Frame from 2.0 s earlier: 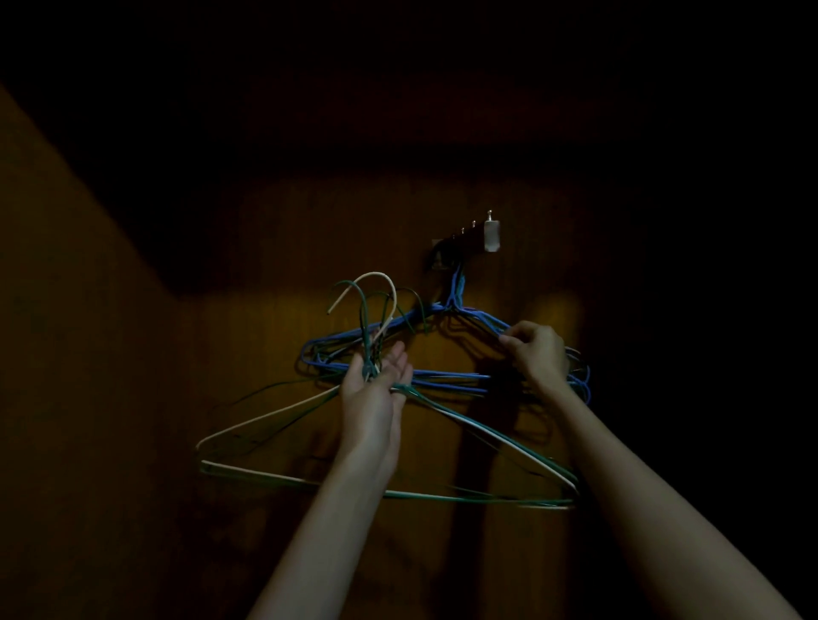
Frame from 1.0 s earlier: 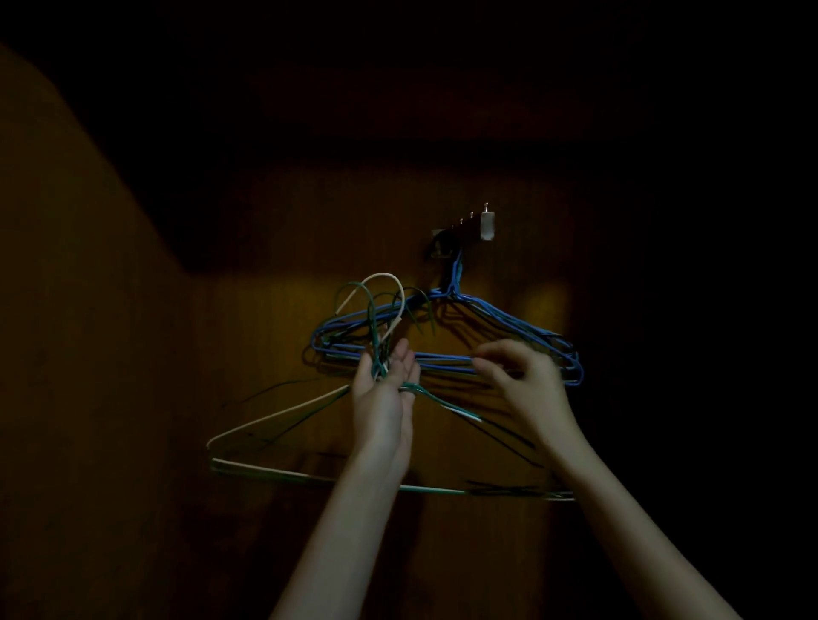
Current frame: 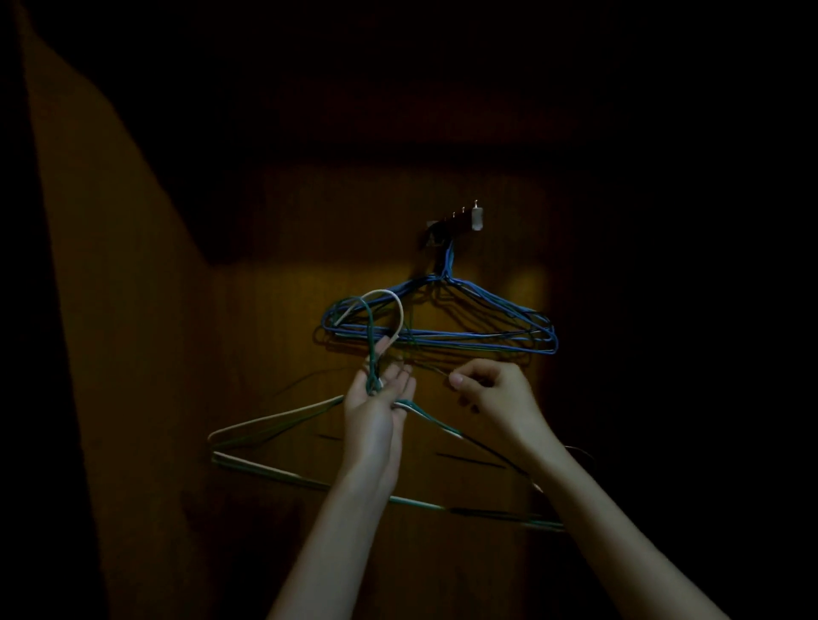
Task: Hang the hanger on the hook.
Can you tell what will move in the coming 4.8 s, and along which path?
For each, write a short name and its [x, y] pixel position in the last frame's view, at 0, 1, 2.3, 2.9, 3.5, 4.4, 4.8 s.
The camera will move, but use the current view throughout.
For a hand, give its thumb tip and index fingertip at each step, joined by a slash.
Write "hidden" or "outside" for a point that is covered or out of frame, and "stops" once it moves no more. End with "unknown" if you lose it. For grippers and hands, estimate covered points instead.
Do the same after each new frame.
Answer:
white wire hanger: [381, 444] [389, 485] [395, 470] [413, 410] [393, 373] [390, 363] [395, 374]
green wire hanger: [381, 449] [389, 490] [395, 475] [413, 415] [395, 378] [392, 366] [397, 377]
dark green wire hanger: [415, 404] [464, 444] [445, 422] [452, 354] [463, 312] [444, 314] [445, 315]
left hand: [401, 384]/[392, 346] [414, 411]/[415, 366] [416, 401]/[411, 360] [428, 350]/[425, 310] [407, 320]/[403, 284] [398, 314]/[394, 285] [400, 322]/[386, 300]
right hand: [448, 374]/[444, 382] [459, 391]/[443, 383] [454, 384]/[451, 378] [525, 345]/[519, 341] [514, 296]/[509, 294] [485, 293]/[480, 293] [491, 298]/[489, 294]

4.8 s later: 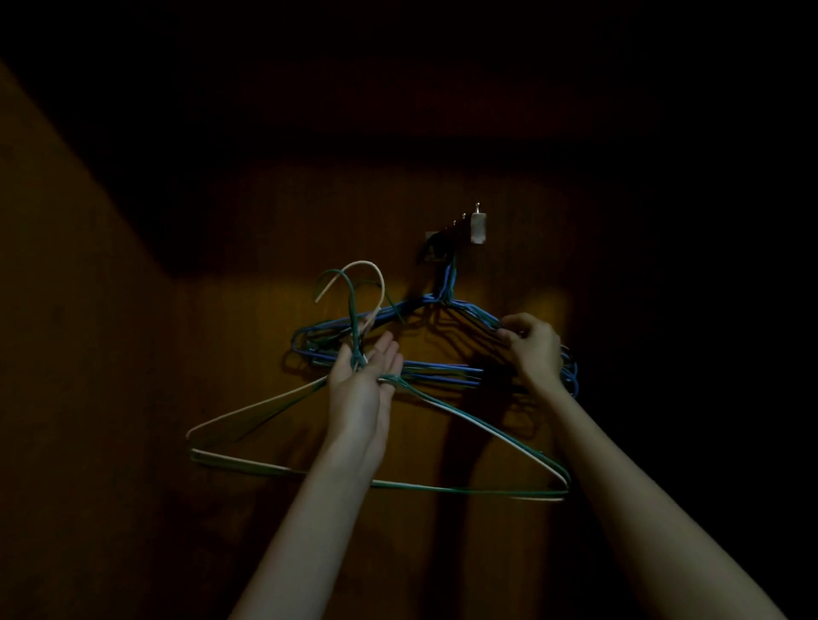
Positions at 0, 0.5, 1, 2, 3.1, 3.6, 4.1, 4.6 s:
white wire hanger: [371, 424] [370, 446] [343, 488] [355, 563] outside outside outside [324, 611]
green wire hanger: [373, 428] [371, 451] [344, 494] [354, 575] outside outside outside outside
dark green wire hanger: hidden hidden [351, 493] [416, 511] [472, 559] [476, 582] [428, 578] [421, 564]
left hand: [380, 357]/[366, 328] [383, 374]/[381, 334] [371, 406]/[372, 362] [397, 485]/[391, 424] [374, 572]/[387, 496] [361, 578]/[374, 509] [378, 561]/[389, 490] [373, 514]/[374, 451]
right hand: [502, 326]/[499, 321] [484, 350]/[481, 339] [407, 436]/[398, 451] [426, 443]/[428, 431] [470, 497]/[469, 489] [442, 525]/[471, 509] [421, 477]/[444, 492] [429, 506]/[447, 495]

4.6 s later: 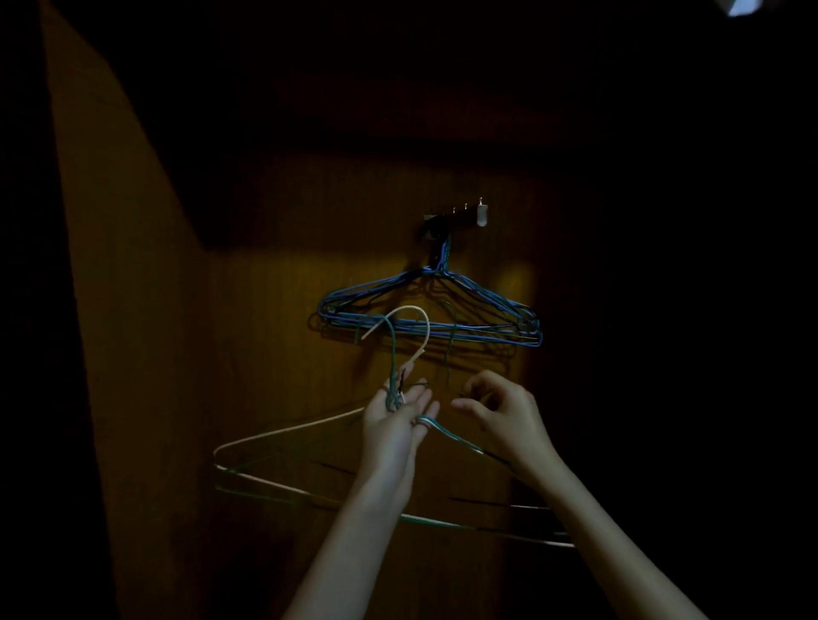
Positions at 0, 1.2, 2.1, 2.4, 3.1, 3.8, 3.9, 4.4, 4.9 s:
white wire hanger: [391, 461] [373, 371] [375, 385] [382, 399] [418, 396] [486, 374] [486, 367] [481, 311] [455, 302]
green wire hanger: [392, 469] [383, 372] [386, 387] [388, 402] [389, 457] [406, 455] [404, 449] [401, 389] [393, 364]
dark green wire hanger: [445, 440] [450, 303] [441, 306] hidden hidden hidden hidden hidden hidden
left hand: [419, 403]/[414, 367] [399, 324]/[398, 295] [406, 338]/[403, 308] [410, 351]/[403, 323] [432, 390]/[423, 348] [417, 360]/[437, 352] [416, 360]/[435, 353] [419, 317]/[428, 302] [403, 299]/[409, 283]
right hand: [449, 403]/[460, 396] [479, 272]/[477, 273] [470, 297]/[476, 286] [447, 332]/[447, 323] [451, 387]/[448, 382] [518, 355]/[507, 340] [515, 347]/[508, 334] [518, 282]/[512, 275] [484, 271]/[478, 269]

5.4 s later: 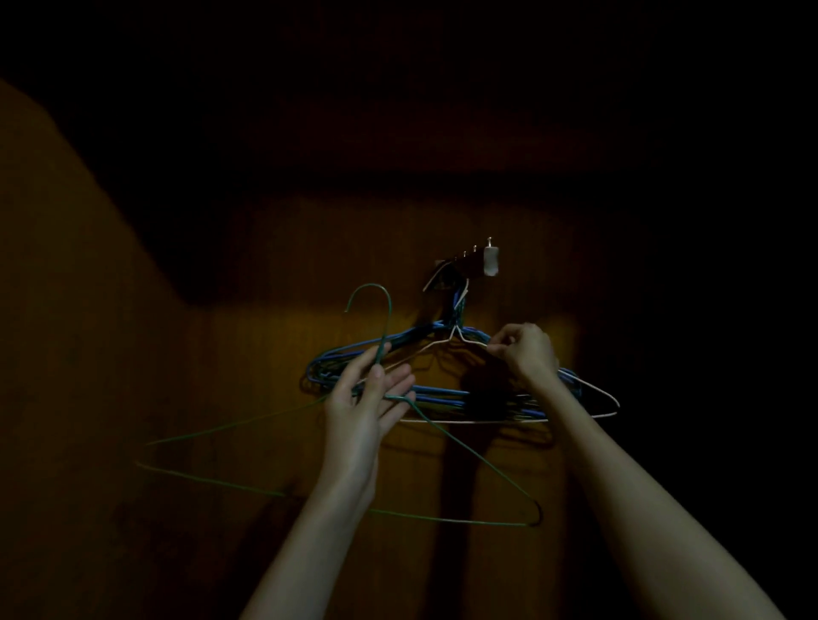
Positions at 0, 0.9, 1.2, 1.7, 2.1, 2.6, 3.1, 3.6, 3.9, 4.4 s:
green wire hanger: [363, 451] [354, 477] [375, 489] [485, 435] [498, 387] [468, 375] [460, 384] [449, 382] stops
left hand: [379, 363]/[387, 342] [375, 385]/[382, 362] [385, 400]/[389, 364] [381, 408]/[381, 376] [417, 353]/[413, 329] [398, 356]/[396, 333] [397, 377]/[397, 343] [403, 389]/[398, 344] [400, 411]/[397, 366] [584, 548]/[585, 474]
right hand: [489, 345]/[490, 347] [459, 422]/[454, 418] [464, 461]/[458, 452] [578, 421]/[569, 407] [572, 364]/[566, 358] [521, 348]/[517, 346] [511, 361]/[509, 360] [507, 381]/[517, 352] [502, 421]/[520, 369] outside/[773, 551]

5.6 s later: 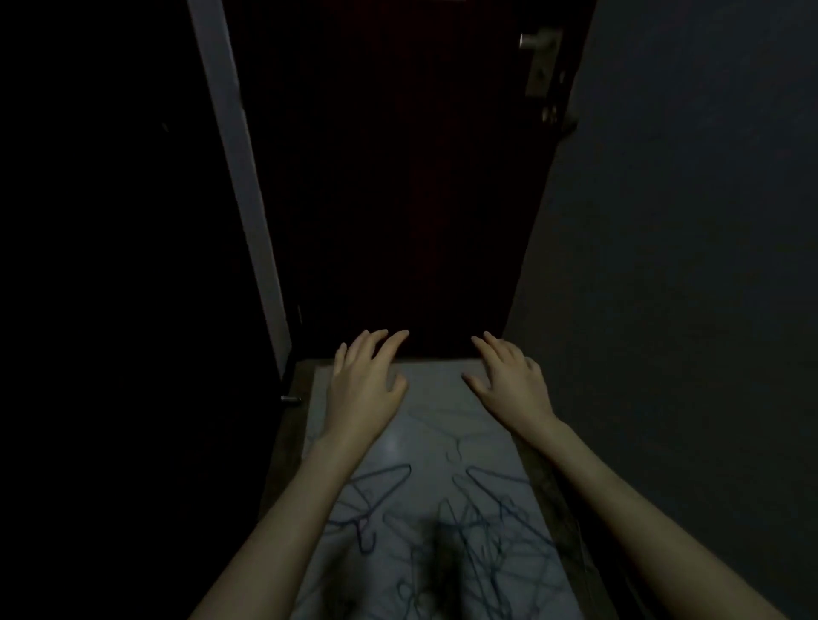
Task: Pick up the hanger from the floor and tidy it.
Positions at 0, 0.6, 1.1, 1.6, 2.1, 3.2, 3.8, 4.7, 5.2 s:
left hand: [398, 364]/[400, 321] [397, 580]/[397, 548] outside/[422, 608] outside outside outside outside outside outside
right hand: [464, 368]/[475, 331] [442, 581]/[452, 551] outside/[468, 618] outside outside outside outside outside outside

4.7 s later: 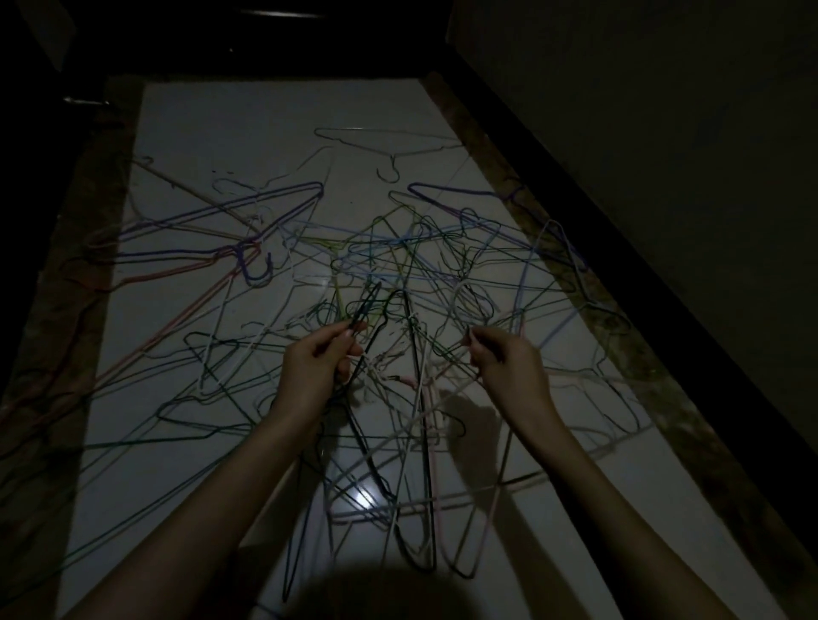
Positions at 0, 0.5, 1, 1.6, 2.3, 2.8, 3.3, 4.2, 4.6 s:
dark green thin hanger: [326, 415] [334, 420] [348, 368] [320, 294] [307, 286] [289, 302] [285, 305] [280, 306] [288, 307]
pale wire hanger: [543, 390] [596, 407] [496, 324] [365, 290] [311, 296] [293, 311] [293, 313] [287, 314] [295, 315]
black wire hanger: hidden hidden hidden hidden [432, 311] [434, 268] [405, 249] [389, 251] [399, 276]
left hand: [347, 332]/[358, 323] [361, 332]/[369, 320] [379, 274]/[390, 276] [344, 238]/[343, 226] [324, 232]/[329, 219] [313, 251]/[321, 242] [308, 239]/[312, 223] [298, 238]/[300, 216] [306, 249]/[309, 222]
right hand: [473, 338]/[462, 339] [499, 373]/[489, 371] [450, 276]/[437, 281] [341, 225]/[324, 220] [394, 312]/[393, 302] [396, 288]/[389, 287] [379, 208]/[375, 196] [375, 226]/[365, 221] [395, 223]/[389, 218]

